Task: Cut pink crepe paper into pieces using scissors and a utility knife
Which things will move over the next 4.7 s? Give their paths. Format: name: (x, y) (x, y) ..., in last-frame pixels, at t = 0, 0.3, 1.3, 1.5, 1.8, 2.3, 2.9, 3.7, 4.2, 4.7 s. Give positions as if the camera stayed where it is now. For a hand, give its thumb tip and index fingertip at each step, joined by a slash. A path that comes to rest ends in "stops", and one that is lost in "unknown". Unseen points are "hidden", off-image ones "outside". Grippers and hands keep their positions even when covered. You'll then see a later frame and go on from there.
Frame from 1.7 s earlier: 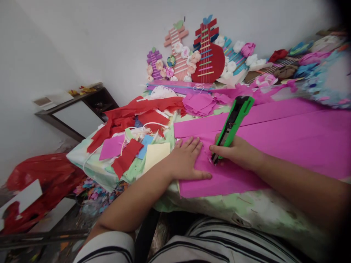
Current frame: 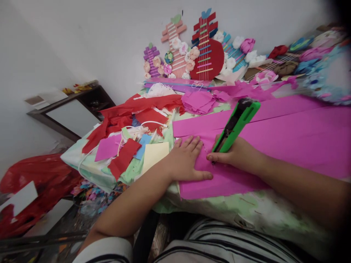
green utility knife: (234, 129) (236, 130) (230, 135) (226, 136) (234, 131) (228, 137) (232, 137) (231, 135) (226, 137) (227, 136)
right hand: (206, 157)/(217, 156) (210, 157)/(214, 156) (210, 167)/(217, 163) (208, 166)/(218, 163) (209, 164)/(218, 159) (211, 173)/(218, 167) (215, 175)/(221, 168) (213, 169)/(219, 166) (213, 175)/(211, 167) (210, 171)/(204, 159)

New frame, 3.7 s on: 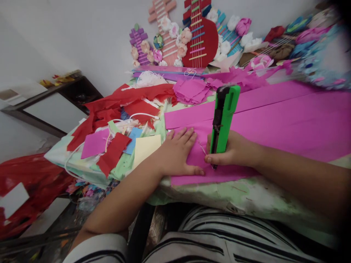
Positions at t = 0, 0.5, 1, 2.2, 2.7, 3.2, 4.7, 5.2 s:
green utility knife: (224, 123) (217, 125) (218, 124) (217, 130) (233, 108) (253, 120) (259, 129) (259, 129)
pale yellow paper card: (147, 147) (147, 147) (147, 147) (147, 147) (147, 147) (147, 147) (147, 147) (157, 160)
left hand: (206, 176)/(198, 134) (208, 189)/(207, 143) (207, 189)/(208, 143) (206, 188)/(207, 143) (206, 188)/(206, 141) (217, 201)/(211, 185) (178, 141)/(169, 141) (161, 210)/(171, 168)
right hand: (205, 160)/(211, 156) (205, 166)/(203, 158) (202, 162)/(197, 150) (203, 164)/(199, 156) (207, 140)/(211, 140) (252, 131)/(266, 133) unknown

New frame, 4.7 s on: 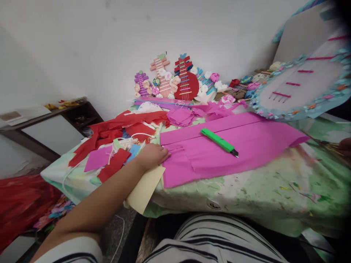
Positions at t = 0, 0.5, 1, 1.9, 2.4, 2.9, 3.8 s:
gold-handled scissors: hidden hidden hidden (238, 223) (262, 249) hidden (196, 152)
pale yellow paper card: (146, 188) (152, 170) (147, 151) (146, 171) stops
left hand: (170, 154)/(162, 155) (154, 212)/(164, 174) (147, 169)/(149, 154) (258, 261)/(255, 238) outside/(261, 232) (201, 195)/(197, 177) (187, 188)/(189, 182)

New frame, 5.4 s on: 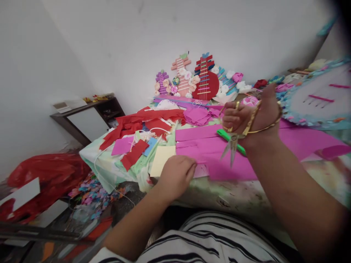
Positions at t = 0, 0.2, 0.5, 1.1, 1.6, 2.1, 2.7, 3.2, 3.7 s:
gold-handled scissors: (244, 128) (246, 133) (216, 150) (211, 160) (211, 160) (211, 160) (211, 160) (211, 161) hidden
small pink crepe paper piece: (192, 159) (192, 141) (190, 136) (188, 130) (188, 129) (186, 130) (186, 124) (186, 119) (183, 125)
left hand: (196, 165)/(197, 165) (189, 138)/(190, 140) (193, 124)/(194, 126) (189, 113)/(189, 115) (186, 111)/(187, 113) (186, 110)/(187, 112) (183, 105)/(184, 107) (183, 98)/(184, 100) (182, 108)/(182, 109)
right hand: (275, 83)/(234, 105) (223, 113)/(231, 121) (209, 148)/(216, 149) (210, 164)/(211, 162) stops

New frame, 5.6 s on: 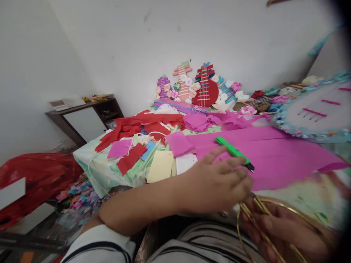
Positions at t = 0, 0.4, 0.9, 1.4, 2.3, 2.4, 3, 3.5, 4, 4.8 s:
gold-handled scissors: hidden (224, 156) (211, 149) (209, 148) (213, 150) (213, 150) (213, 151) (210, 152) (206, 151) (203, 151)
small pink crepe paper piece: (179, 143) (174, 138) stops
left hand: (240, 188)/(246, 181) (192, 150)/(185, 137) (192, 157)/(186, 142) (187, 149)/(184, 142) (186, 149)/(183, 142) (186, 149)/(183, 142) (186, 150)/(183, 142) (186, 150)/(183, 142) (185, 146)/(184, 142) (183, 145)/(183, 143)

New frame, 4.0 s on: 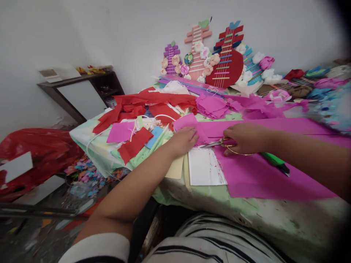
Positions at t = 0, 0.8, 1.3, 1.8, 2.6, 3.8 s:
gold-handled scissors: (225, 144) (221, 143) (216, 145) (213, 145) (212, 145) (207, 144)
left hand: (199, 136)/(197, 130) (198, 134)/(196, 131) (196, 125)/(195, 125) stops
right hand: (225, 152)/(230, 143) (224, 150)/(229, 142) (217, 153)/(223, 144) (214, 151)/(220, 145) (213, 155)/(219, 144) (209, 149)/(213, 143)

